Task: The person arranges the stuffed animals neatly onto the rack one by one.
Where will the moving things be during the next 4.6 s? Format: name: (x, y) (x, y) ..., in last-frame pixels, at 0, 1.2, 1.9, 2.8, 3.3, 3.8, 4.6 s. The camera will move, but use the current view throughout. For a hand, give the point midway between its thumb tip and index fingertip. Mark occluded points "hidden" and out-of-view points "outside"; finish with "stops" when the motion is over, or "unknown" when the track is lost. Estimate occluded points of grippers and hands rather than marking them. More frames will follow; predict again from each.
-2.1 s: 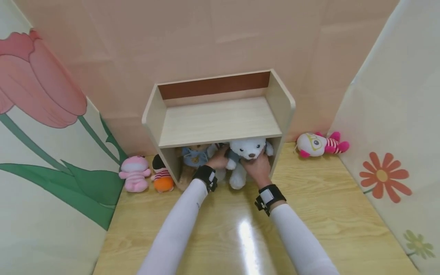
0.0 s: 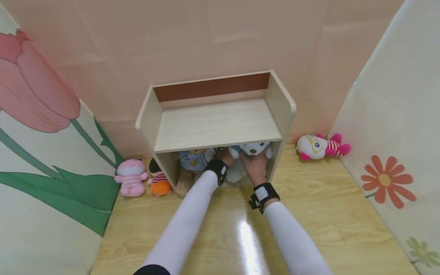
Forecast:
right hand: (263, 144) (262, 143) (260, 140) (259, 149) (244, 163) (247, 164) (252, 160)

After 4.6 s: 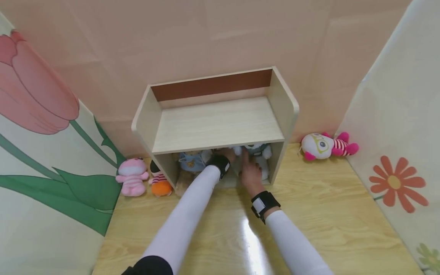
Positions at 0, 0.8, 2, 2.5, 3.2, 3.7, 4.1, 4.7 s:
left hand: (245, 155) (243, 147) (250, 145) (250, 155) (218, 170) (214, 184) (213, 180) (219, 177)
right hand: (253, 160) (254, 157) (253, 159) (249, 150) (242, 167) (231, 179) (228, 177) (226, 176)

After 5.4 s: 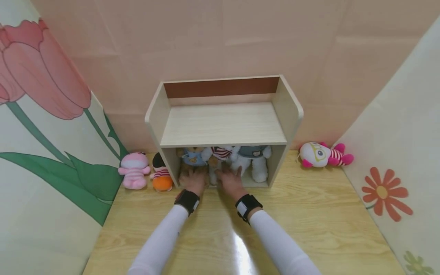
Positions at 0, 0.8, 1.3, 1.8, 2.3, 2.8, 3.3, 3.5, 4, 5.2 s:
left hand: (217, 175) (223, 174) (240, 183) (226, 175) (223, 175) (209, 182) (210, 178) (213, 176) (215, 177) (212, 175)
right hand: (228, 176) (248, 175) (248, 172) (246, 173) (248, 174) (265, 177) (258, 177) (250, 177) (262, 149) (264, 148)

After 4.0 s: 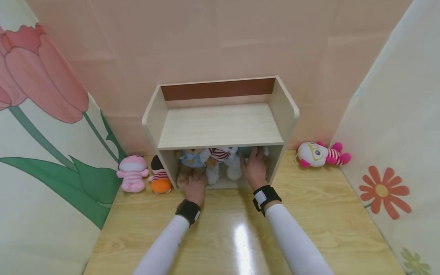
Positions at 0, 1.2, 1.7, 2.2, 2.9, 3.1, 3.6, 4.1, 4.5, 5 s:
pink frog plush: (133, 173) (133, 173) (133, 173) (133, 173) (134, 173) (137, 172) (137, 176) (140, 183) (151, 181) (164, 137)
left hand: (214, 178) (210, 176) (200, 177) (153, 176) (143, 180) (146, 180) (150, 180) (152, 187) (163, 189) (178, 146)
right hand: (259, 149) (262, 149) (262, 165) (276, 170) (299, 124) (300, 120) stops

